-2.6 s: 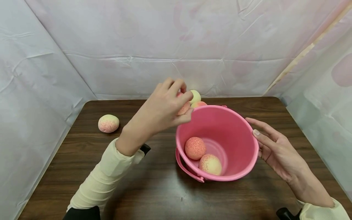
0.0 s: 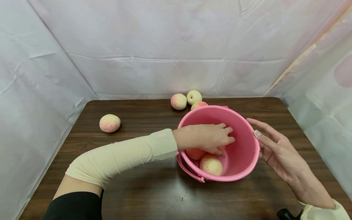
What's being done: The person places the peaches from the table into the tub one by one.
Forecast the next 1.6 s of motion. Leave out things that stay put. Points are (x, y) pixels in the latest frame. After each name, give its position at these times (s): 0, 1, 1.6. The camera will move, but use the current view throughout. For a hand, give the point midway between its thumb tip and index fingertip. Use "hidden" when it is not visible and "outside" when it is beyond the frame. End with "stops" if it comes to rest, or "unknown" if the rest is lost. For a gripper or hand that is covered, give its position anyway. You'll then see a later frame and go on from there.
left hand: (228, 151) (222, 147) unknown

